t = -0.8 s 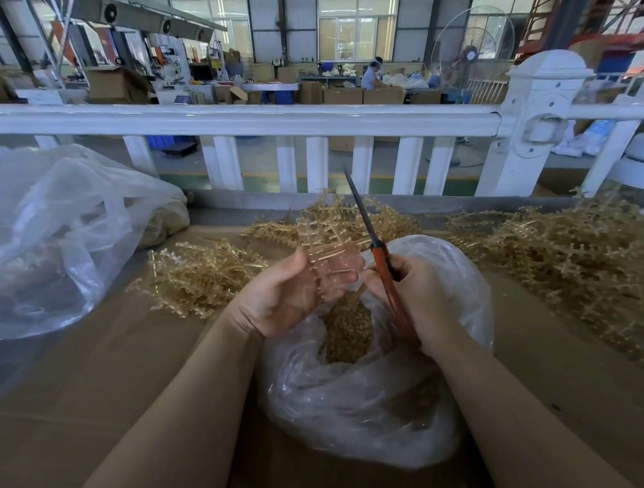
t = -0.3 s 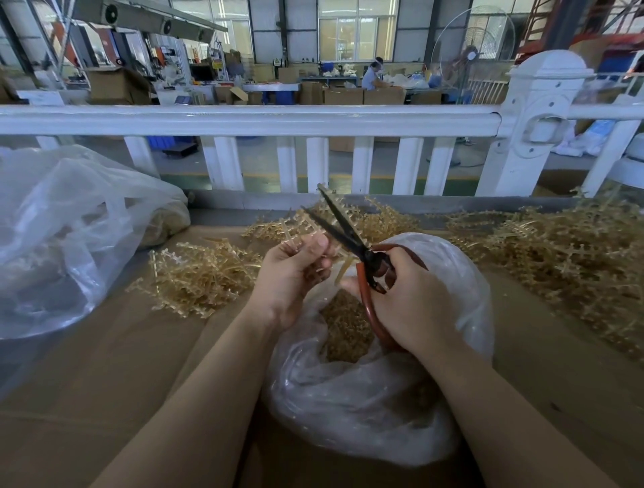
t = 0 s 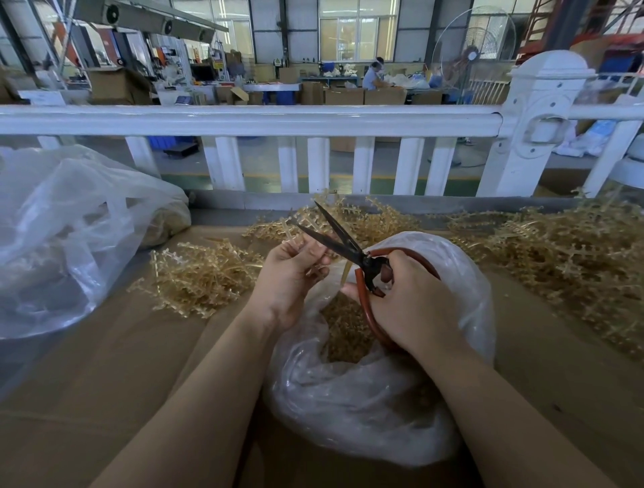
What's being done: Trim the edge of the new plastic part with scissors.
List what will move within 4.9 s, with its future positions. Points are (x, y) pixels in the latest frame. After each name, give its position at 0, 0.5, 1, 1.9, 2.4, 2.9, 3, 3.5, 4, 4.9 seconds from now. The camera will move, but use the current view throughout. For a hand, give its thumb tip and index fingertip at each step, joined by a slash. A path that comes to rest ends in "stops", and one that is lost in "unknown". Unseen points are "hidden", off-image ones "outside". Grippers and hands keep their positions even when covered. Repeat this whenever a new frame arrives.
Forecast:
left hand: (328, 245)/(331, 247) (325, 246)/(331, 249) (328, 245)/(332, 243) (326, 251)/(319, 245) (325, 255)/(325, 253) (325, 255)/(326, 254) (325, 254)/(326, 251) (329, 256)/(326, 252) (331, 259)/(330, 254) (343, 263)/(341, 261)
right hand: (344, 279)/(375, 266) (339, 281)/(382, 284) (341, 280)/(391, 292) (345, 277)/(380, 283) (348, 280)/(384, 285) (348, 278)/(386, 289) (350, 279)/(386, 290) (349, 279)/(380, 286) (346, 285)/(379, 286) (359, 271)/(365, 268)

